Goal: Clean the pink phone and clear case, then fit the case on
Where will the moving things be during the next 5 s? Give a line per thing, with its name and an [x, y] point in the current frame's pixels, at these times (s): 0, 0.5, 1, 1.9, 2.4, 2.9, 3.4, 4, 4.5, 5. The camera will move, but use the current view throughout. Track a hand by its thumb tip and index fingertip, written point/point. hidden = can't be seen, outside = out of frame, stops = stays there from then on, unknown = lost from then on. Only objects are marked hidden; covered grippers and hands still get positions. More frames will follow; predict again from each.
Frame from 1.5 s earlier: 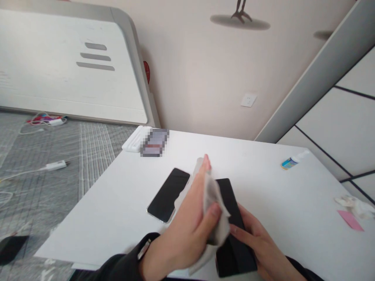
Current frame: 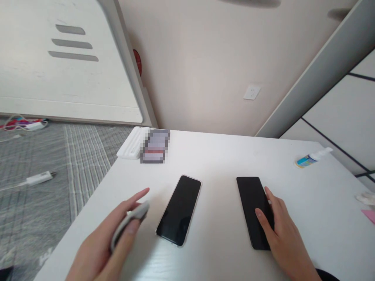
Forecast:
large black smartphone: [255, 211] [220, 223] [204, 234] stops
pink smartphone: [179, 209] [166, 211] [170, 243] [234, 207] [238, 209] [234, 194] [236, 195] [244, 200] [238, 193] [248, 204]
clear phone case: [179, 211] [167, 212] [171, 244] [233, 207] [236, 209] [233, 195] [234, 196] [242, 201] [236, 194] [246, 205]
gray cleaning cloth: [129, 223] [128, 225] [157, 228] [221, 195] [222, 199] [218, 186] [223, 187] [223, 188] [218, 183] [221, 189]
left hand: [140, 221]/[145, 195] [162, 225]/[153, 197] [156, 262]/[161, 213] [220, 216]/[231, 185] [221, 217]/[230, 186] [222, 201]/[226, 173] [225, 204]/[228, 173] [226, 207]/[232, 175] [223, 203]/[224, 171] [231, 222]/[234, 178]
right hand: [260, 208]/[266, 188] [219, 216]/[217, 193] [210, 211]/[202, 197] [261, 203]/[245, 199] [260, 207]/[249, 198] [262, 212]/[242, 182] [257, 209]/[239, 186] [260, 209]/[252, 199] [271, 226]/[241, 184] [284, 213]/[244, 188]

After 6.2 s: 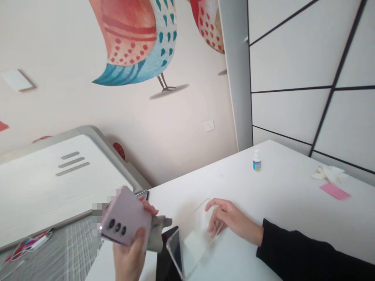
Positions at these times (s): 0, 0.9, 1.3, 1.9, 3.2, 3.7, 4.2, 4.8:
pink smartphone: [126, 219] [201, 202] [201, 206] stops
clear phone case: [193, 240] [226, 261] [226, 263] [222, 262] [222, 262] [222, 262] [228, 271] [205, 275]
gray cleaning cloth: [156, 233] [185, 202] [192, 208] [191, 202] [201, 221] [201, 234] [232, 211] [222, 234]
left hand: [143, 221]/[146, 201] [203, 213]/[202, 194] [197, 211]/[198, 191] [182, 201]/[177, 207] [190, 227]/[193, 202] [196, 215]/[196, 236] outside outside/[198, 280]
right hand: [214, 217]/[207, 212] [218, 232]/[207, 231] [215, 232]/[207, 228] [213, 214]/[206, 212] [212, 209]/[210, 200] [208, 245]/[200, 212] [227, 192]/[228, 201] [218, 242]/[217, 238]

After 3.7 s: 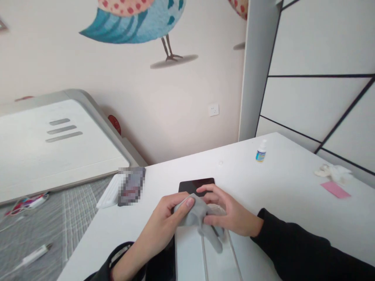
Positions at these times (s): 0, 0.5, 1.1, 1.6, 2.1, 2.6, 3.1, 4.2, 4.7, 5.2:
clear phone case: [221, 254] [218, 248] [196, 249] [196, 253] [205, 251] [203, 250] [205, 249] [204, 256] [203, 248] [205, 253]
gray cleaning cloth: [198, 215] [230, 197] [217, 216] [210, 222] outside outside outside [204, 243] [193, 279] [204, 218]
left hand: [195, 197]/[192, 216] outside/[230, 267] outside/[189, 252] outside/[180, 249] outside/[183, 250] outside/[179, 243] outside/[178, 240] outside/[179, 241] outside/[180, 243] outside/[186, 255]
right hand: [204, 227]/[197, 194] [228, 178]/[227, 187] [212, 222]/[211, 219] [209, 227]/[199, 229] [189, 268]/[185, 271] outside outside [197, 240]/[194, 236] [192, 263]/[192, 264] [199, 232]/[199, 231]

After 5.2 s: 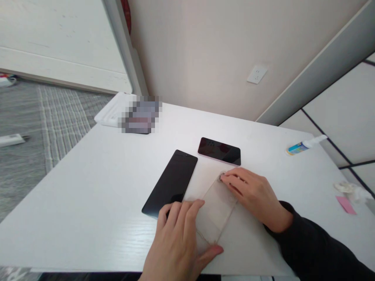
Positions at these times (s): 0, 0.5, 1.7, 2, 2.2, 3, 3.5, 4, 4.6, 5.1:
clear phone case: [216, 209] [214, 204] [217, 206] [218, 207] [217, 218] [220, 211] [216, 211] [217, 208] [220, 205] [220, 205]
gray cleaning cloth: [229, 182] [205, 233] [202, 243] [203, 246] [213, 211] [233, 189] [233, 189] [217, 210] [218, 214] [233, 179]
left hand: [210, 243]/[201, 206] [209, 240]/[201, 204] [205, 238]/[203, 201] [204, 238]/[204, 200] [203, 238]/[204, 198] [212, 243]/[207, 197] [216, 244]/[203, 237] [218, 239]/[205, 233] [219, 237]/[206, 229] [217, 234]/[204, 230]
right hand: [222, 192]/[216, 190] [210, 213]/[207, 215] [210, 220]/[213, 228] [209, 230]/[207, 232] [208, 215]/[206, 214] [231, 194]/[229, 200] [223, 192]/[219, 187] [219, 203]/[213, 201] [222, 202]/[219, 203] [225, 191]/[221, 190]

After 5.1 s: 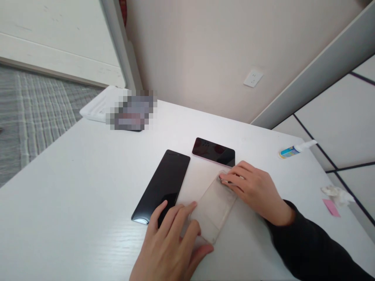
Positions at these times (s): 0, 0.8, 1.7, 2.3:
gray cleaning cloth: [227, 182] [230, 204] [207, 230] [211, 217]
left hand: [209, 239]/[195, 235] [210, 245]/[199, 236] [199, 232]/[198, 203] [199, 236]/[201, 203]
right hand: [219, 194]/[215, 192] [229, 199]/[224, 202] [206, 214]/[201, 212] [215, 203]/[208, 202]

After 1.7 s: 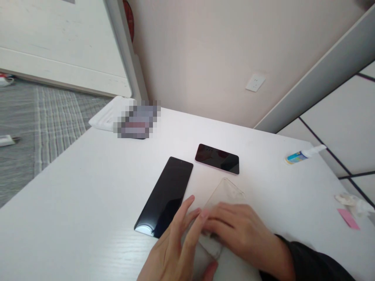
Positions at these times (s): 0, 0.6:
gray cleaning cloth: [211, 242] [216, 228]
right hand: [209, 224]/[205, 222] [219, 212]/[212, 211]

